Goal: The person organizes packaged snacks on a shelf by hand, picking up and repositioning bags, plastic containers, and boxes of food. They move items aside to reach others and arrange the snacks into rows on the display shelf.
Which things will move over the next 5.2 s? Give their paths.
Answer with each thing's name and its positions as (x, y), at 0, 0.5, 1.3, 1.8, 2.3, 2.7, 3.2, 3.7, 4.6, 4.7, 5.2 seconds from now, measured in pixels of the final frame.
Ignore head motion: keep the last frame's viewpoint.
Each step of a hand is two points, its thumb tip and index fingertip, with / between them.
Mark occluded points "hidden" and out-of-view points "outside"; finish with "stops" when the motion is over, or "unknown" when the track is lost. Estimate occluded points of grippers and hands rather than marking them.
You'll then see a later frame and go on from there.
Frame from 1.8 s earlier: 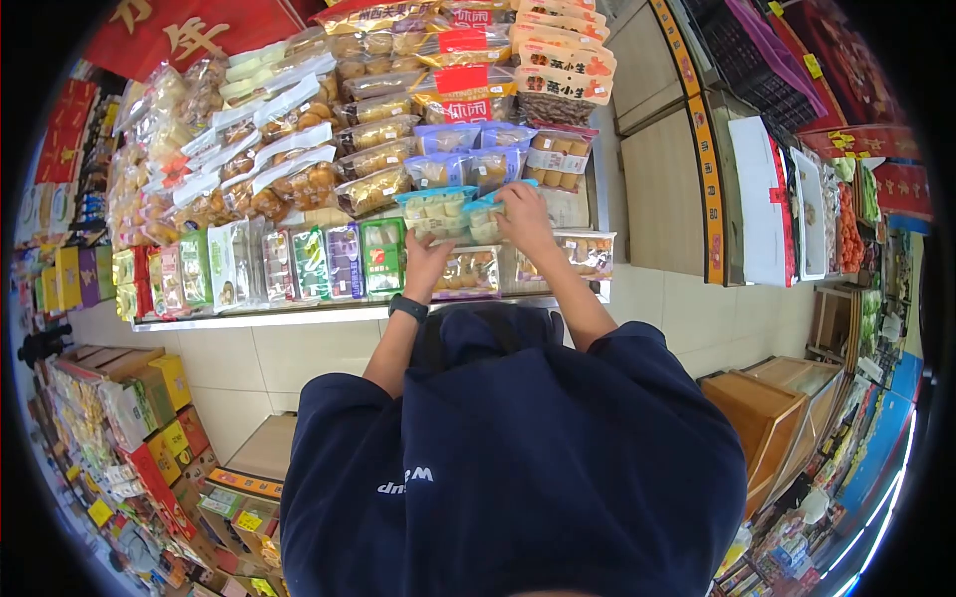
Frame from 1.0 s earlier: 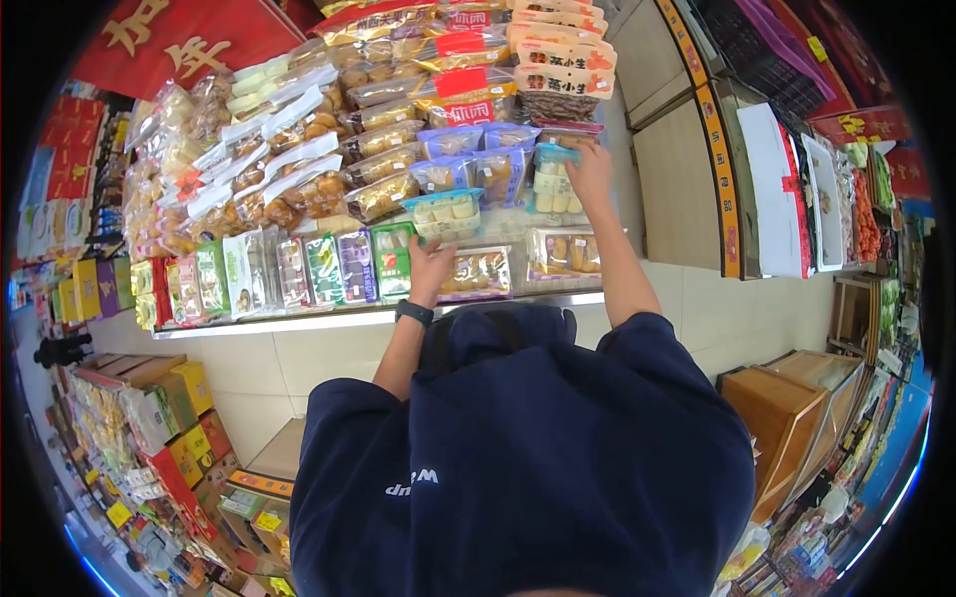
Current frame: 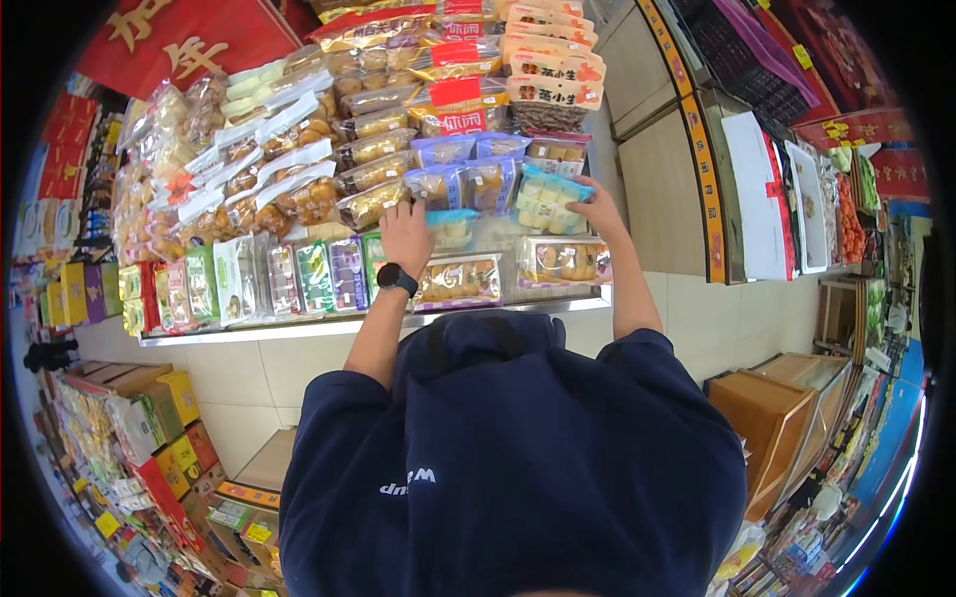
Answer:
blue-lidded tub of pale cakes: (550, 201) (559, 201) (579, 182) (583, 174) (574, 156) (558, 143) stops
blue-lidded tub of pale cakes: (448, 228) (512, 225) (566, 211) (566, 203) (562, 185) (558, 173) stops
red-lidded tub of brown pastries: (557, 154) (557, 154) (559, 145) (634, 110) (587, 221) (492, 198) (461, 216) stops
purple-edged pastry tray pack: (565, 261) (565, 261) (565, 261) (565, 261) (565, 261) (565, 261) (565, 261) (565, 261) (563, 213) stops
left hand: (430, 234)/(422, 203) (493, 231)/(491, 209) (557, 202)/(561, 190) (558, 186)/(558, 184) (556, 164)/(555, 161) (501, 131)/(498, 125) (469, 240)/(438, 223) (509, 264)/(488, 254) (542, 199)/(528, 208) (538, 196)/(525, 206) (506, 243)/(488, 235)
right hand: (567, 205)/(572, 182) (581, 203)/(581, 190) (577, 141)/(580, 129) (658, 129)/(658, 122) (605, 221)/(606, 213) (513, 206)/(515, 200) (481, 210)/(482, 197) (621, 255)/(627, 250) (588, 209)/(571, 207) (589, 204)/(570, 201) (541, 261)/(532, 266)

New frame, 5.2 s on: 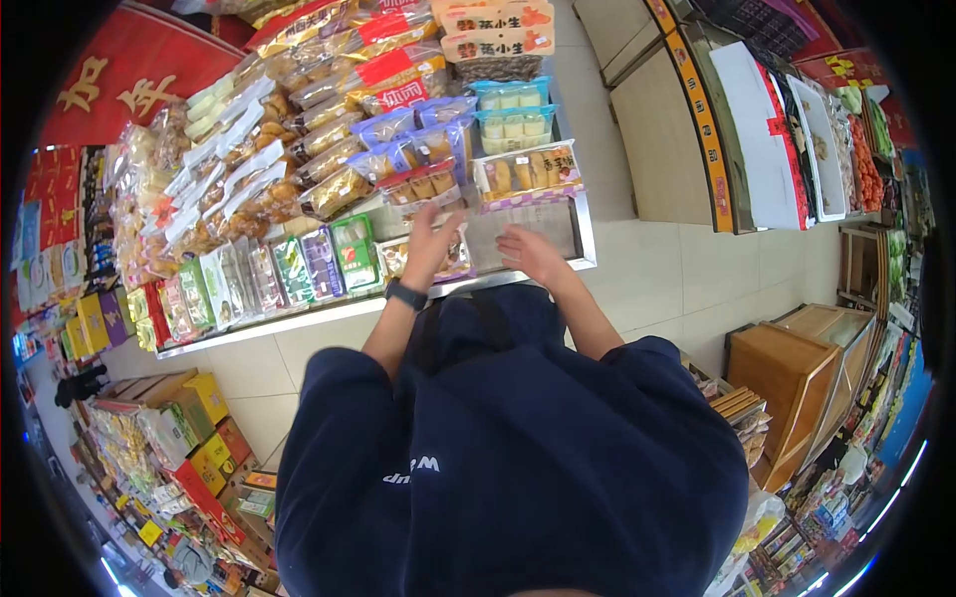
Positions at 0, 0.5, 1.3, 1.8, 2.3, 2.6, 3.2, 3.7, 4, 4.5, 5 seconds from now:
purple-edged pastry tray pack: (423, 258) (423, 255) (533, 228) stops
bright green snack box: (356, 254) (356, 254) (356, 254) (356, 254) (356, 254) (356, 254) (356, 250) (444, 246) (453, 240) (453, 232) (415, 259)
left hand: (458, 214)/(443, 206) (411, 261)/(389, 262) (525, 251)/(518, 237) (518, 257)/(506, 240) (341, 320)/(343, 304) (305, 331)/(312, 321) (321, 312)/(326, 319) stops
right hand: (507, 227)/(502, 232) (455, 259)/(462, 253) (559, 247)/(575, 220) (553, 254)/(569, 226) (536, 180)/(527, 190) (516, 194)/(514, 197) (350, 275)/(361, 261) (440, 272)/(456, 263) (455, 266)/(485, 243) (453, 268)/(472, 228) (439, 274)/(421, 245)

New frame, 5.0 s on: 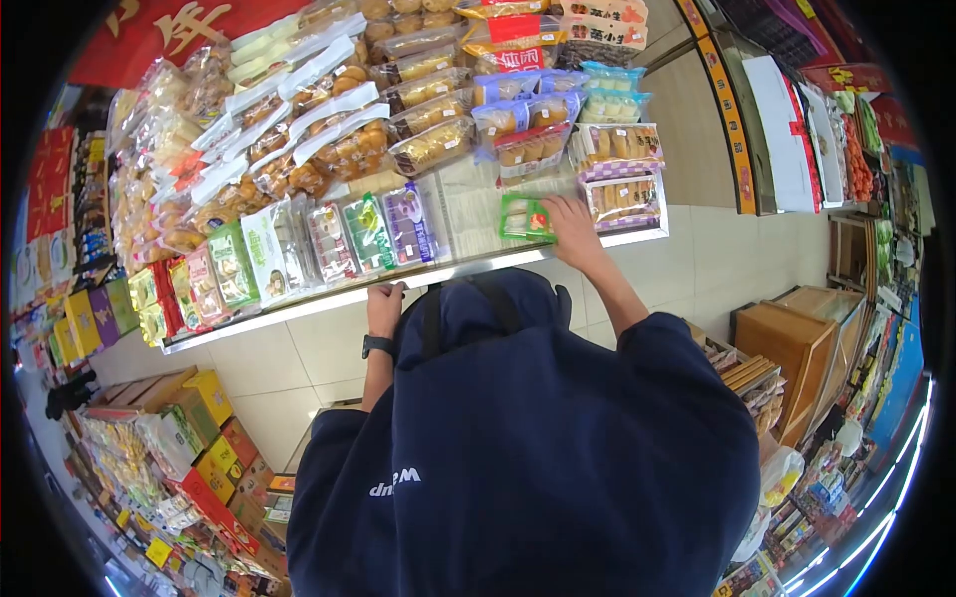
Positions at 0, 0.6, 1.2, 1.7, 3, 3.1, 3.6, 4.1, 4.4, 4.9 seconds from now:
bright green snack box: (530, 218) (539, 195) stops
purple snack pack: (408, 225) (408, 225) (408, 225) (463, 212) (488, 206) (488, 206) hidden hidden hidden hidden
purple snack pack: hidden hidden hidden (410, 224) (412, 215) (416, 212) (487, 200) (489, 209) stops
purple snack pack: hidden hidden hidden hidden hidden hidden (414, 222) (411, 217) (412, 215) (464, 206)
left hand: (401, 284)/(391, 292) (403, 282)/(393, 291) (401, 281)/(393, 291) (432, 280)/(422, 282) (443, 235)/(405, 213) (451, 233)/(405, 212) (511, 225)/(469, 190) (440, 231)/(403, 217) (438, 227)/(406, 212) (487, 218)/(444, 194)
right hand: (556, 234)/(544, 203) (573, 199)/(562, 178) (432, 244)/(438, 244) (485, 227)/(488, 228) (510, 258)/(508, 244) (510, 257)/(508, 243) (518, 251)/(517, 233) stops

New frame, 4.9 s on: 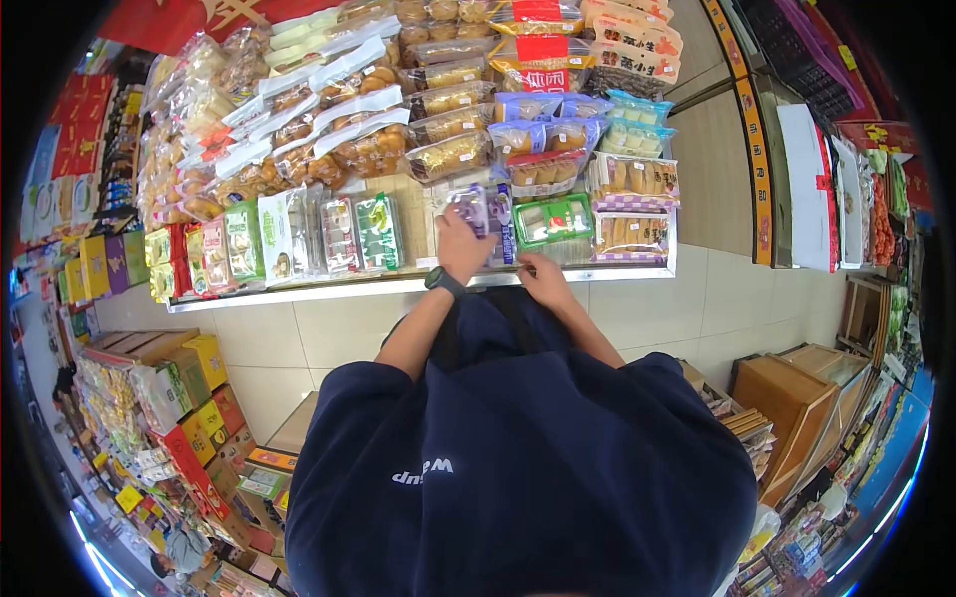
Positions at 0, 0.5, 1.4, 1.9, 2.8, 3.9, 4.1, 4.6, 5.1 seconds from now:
purple snack pack: (469, 219) (496, 218) stops
dark green snack pack: (378, 233) (378, 233) (378, 233) (380, 232) (446, 221) hidden hidden hidden hidden
dark green snack pack: hidden hidden hidden hidden (384, 232) (432, 229) (446, 229) (437, 227) (437, 227)
left hand: (490, 235)/(452, 205) (512, 235)/(468, 200) (330, 291)/(332, 289) (324, 276)/(334, 283) stops
right hand: (521, 271)/(520, 258) (526, 269)/(527, 253) (395, 253)/(403, 251) (407, 251)/(411, 250) (437, 259)/(451, 229) (449, 236)/(451, 236) (468, 238)/(471, 237) (397, 249)/(406, 234) (406, 230)/(409, 230)

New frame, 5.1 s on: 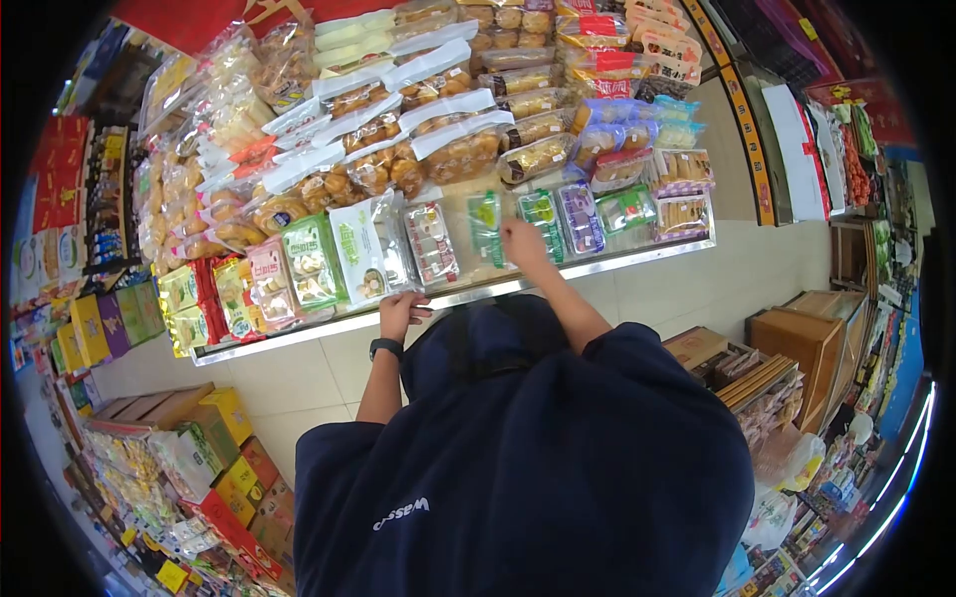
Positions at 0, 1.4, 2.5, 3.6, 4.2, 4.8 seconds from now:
dark green snack pack: (487, 230) (543, 223) stops
dark red clear snack pack: (430, 243) (471, 236) (501, 230) hidden hidden hidden
dark red clear snack pack: hidden (431, 245) (435, 241) (506, 230) hidden hidden
dark red clear snack pack: hidden hidden hidden (433, 244) (504, 235) (505, 232)
right hand: (503, 231)/(503, 232) (492, 239)/(494, 240) (452, 247)/(459, 245) (451, 247)/(454, 247) (527, 240)/(531, 241) (450, 260)/(456, 256)

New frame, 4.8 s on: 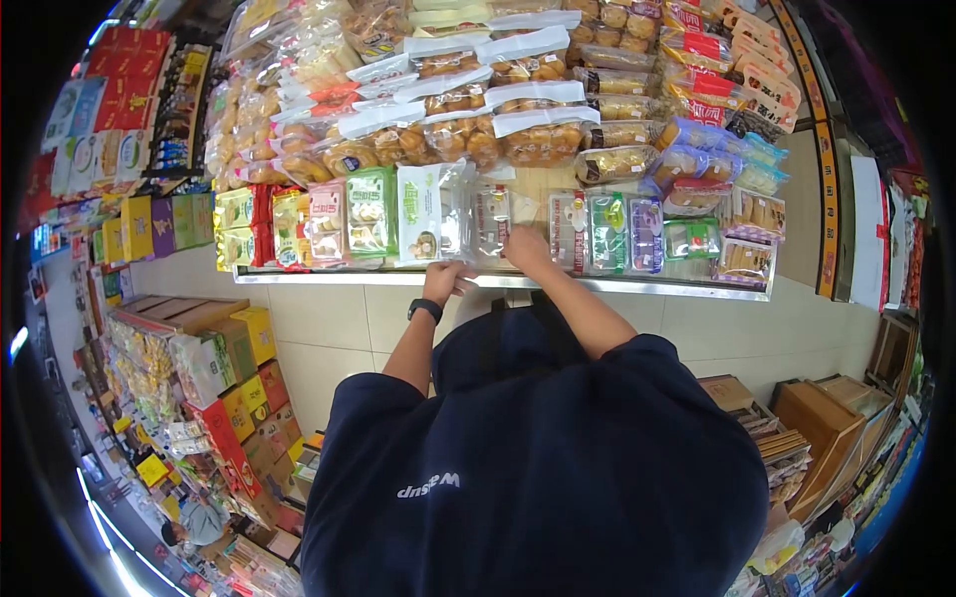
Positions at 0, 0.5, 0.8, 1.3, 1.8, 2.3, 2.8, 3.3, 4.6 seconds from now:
dark red clear snack pack: (493, 222) (498, 225) (563, 236) (552, 225) (555, 223) (540, 226) stops
white and green snack bag: (435, 213) (435, 213) (435, 213) (435, 213) (435, 213) (432, 211) (505, 217) (509, 224) hidden
white and green snack bag: hidden hidden hidden hidden hidden hidden (429, 218) (429, 218) (510, 223)
left hand: (461, 263)/(469, 269) (459, 268)/(470, 271) (432, 301)/(441, 295) (389, 281)/(400, 271) (403, 281)/(410, 265) (399, 278)/(401, 256) (407, 287)/(411, 268) (409, 294)/(411, 275) (423, 260)/(431, 260)
right hand: (507, 242)/(514, 240) (527, 236)/(531, 236) (592, 257)/(594, 256) (551, 242)/(590, 224) (548, 246)/(583, 217) (444, 216)/(459, 215) (526, 224)/(537, 223) (532, 228)/(540, 222) (540, 231)/(551, 234)

